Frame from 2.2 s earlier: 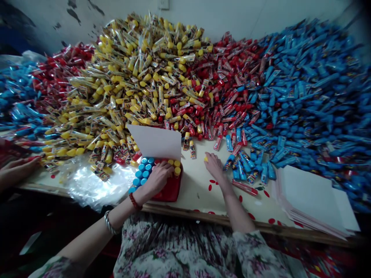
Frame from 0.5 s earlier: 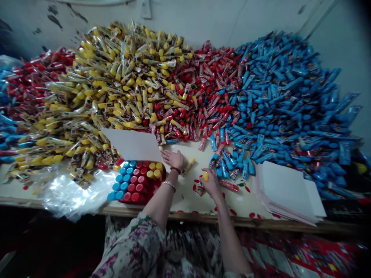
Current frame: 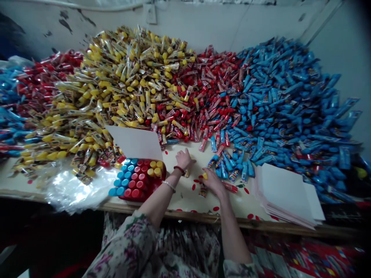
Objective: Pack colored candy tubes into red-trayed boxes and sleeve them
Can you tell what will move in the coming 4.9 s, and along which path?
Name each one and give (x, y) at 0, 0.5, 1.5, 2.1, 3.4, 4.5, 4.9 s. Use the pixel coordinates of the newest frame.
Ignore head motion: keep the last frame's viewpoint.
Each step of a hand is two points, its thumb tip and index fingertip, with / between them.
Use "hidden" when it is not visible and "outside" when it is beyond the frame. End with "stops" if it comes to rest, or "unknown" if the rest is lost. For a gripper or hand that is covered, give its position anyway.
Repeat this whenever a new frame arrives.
yellow candy tube: (204, 183) (205, 184) (168, 181) (165, 185) (161, 179) (159, 176) (157, 179)
yellow candy tube: (188, 169) (182, 181) (148, 179) hidden hidden (152, 170) (150, 177)
left hand: (193, 161)/(186, 151) (190, 168)/(190, 166) (145, 182)/(148, 183) (140, 194)/(149, 187) (146, 182)/(148, 187) (146, 177)/(153, 173) (128, 166)/(130, 170)
right hand: (202, 177)/(201, 169) (199, 181)/(202, 180) (163, 181)/(162, 179) (164, 186)/(160, 183) (161, 181)/(157, 178) (160, 178)/(155, 177) (156, 182)/(154, 178)

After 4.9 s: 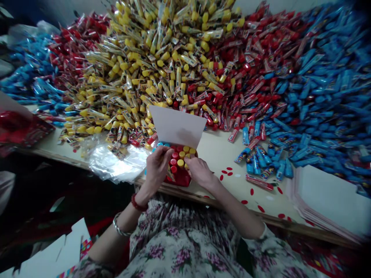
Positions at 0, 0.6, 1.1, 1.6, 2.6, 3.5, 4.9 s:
yellow candy tube: hidden (207, 169) (210, 177) (195, 177) (186, 174) (190, 172) (190, 172)
yellow candy tube: (170, 175) hidden hidden hidden (177, 170) hidden (182, 169)
left hand: (172, 151)/(171, 155) (179, 172)/(180, 167) (177, 180)/(182, 178) (181, 175)/(184, 175) (176, 171)/(179, 158) (196, 180)/(197, 160) unknown
right hand: (189, 168)/(186, 164) (203, 169)/(204, 165) (211, 180)/(211, 176) (193, 176)/(195, 178) (184, 174)/(191, 162) (216, 129)/(215, 122) (212, 133)/(213, 127)

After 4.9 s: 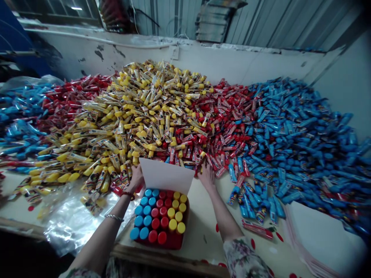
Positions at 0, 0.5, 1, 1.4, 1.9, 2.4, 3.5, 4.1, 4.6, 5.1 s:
red candy box with lid: (161, 218) (161, 218) (161, 218) (161, 218) (161, 218) (161, 218) (161, 218) (161, 218) (162, 213) (166, 208)
yellow candy tube: hidden (119, 182) (162, 261) (169, 261) (176, 250) (177, 252) (162, 256) (169, 246) (166, 244) (166, 244)
yellow candy tube: (202, 158) (201, 159) (204, 209) (200, 206) (212, 235) (194, 249) (178, 246) (177, 243) (186, 223) (186, 223)
right hand: (201, 172)/(201, 165) (192, 165)/(190, 162) (208, 208)/(206, 209) (199, 207)/(197, 200) (214, 224)/(216, 225) (190, 249)/(195, 253) (180, 251)/(176, 237) (180, 254)/(175, 235) (183, 216)/(189, 196) (182, 230)/(180, 207)

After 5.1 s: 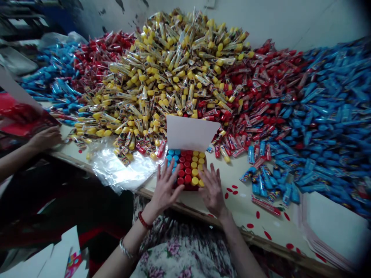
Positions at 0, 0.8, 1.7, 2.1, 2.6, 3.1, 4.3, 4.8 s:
red candy box with lid: (185, 169) (184, 170) (185, 171) (184, 171) (184, 170) (182, 190) (185, 188) (181, 193)
left hand: (181, 184)/(178, 165) (196, 197)/(198, 181) (189, 198)/(195, 184) (171, 175)/(176, 172) (171, 162)/(172, 147) (174, 199)/(162, 175) (197, 212)/(203, 186) (130, 164)/(131, 165)
right hand: (198, 188)/(199, 170) (210, 137)/(205, 139) (206, 179)/(200, 169) (208, 180)/(199, 176) (198, 194)/(205, 182) unknown

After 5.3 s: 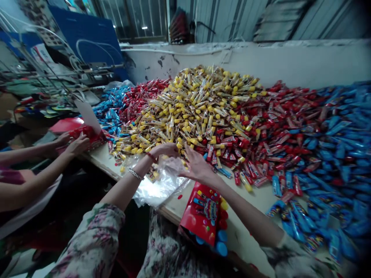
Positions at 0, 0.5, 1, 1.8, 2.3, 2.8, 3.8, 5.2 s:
clear plastic sleeve: (170, 167) (195, 147) (226, 153) (221, 145) (215, 152) (216, 166) (211, 175) (215, 182)
left hand: (177, 156)/(174, 156) (189, 138)/(188, 129) (211, 138)/(214, 137) (205, 136)/(199, 135) (188, 131)/(190, 129) (187, 170)/(184, 171) (190, 180)/(188, 179) (197, 192)/(195, 192)
right hand: (177, 172)/(182, 148) (200, 125)/(205, 135) (222, 134)/(219, 128) (229, 136)/(231, 131) (243, 147)/(243, 148) (235, 190)/(244, 188) (227, 196)/(230, 191) (230, 205)/(228, 205)

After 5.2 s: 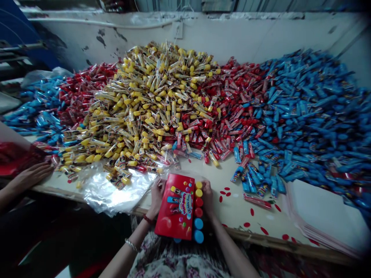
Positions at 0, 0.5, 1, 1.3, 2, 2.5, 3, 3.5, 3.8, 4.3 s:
red candy box with lid: (180, 208) (177, 224) (180, 212) (180, 213) (180, 213) (179, 224) (181, 215) (187, 201) (190, 192) (188, 188)
clear plastic sleeve: (183, 170) (184, 176) (183, 179) (184, 176) (183, 193) (180, 215) (182, 214) (188, 194) (190, 181) (186, 176)
right hand: (201, 184)/(201, 184) (200, 196)/(204, 194) (204, 197)/(205, 193) (203, 182)/(201, 184) (215, 223)/(207, 219) (218, 256)/(207, 245) (222, 251)/(209, 247) (231, 175)/(226, 176) (216, 158)/(219, 166) (190, 149)/(188, 152)

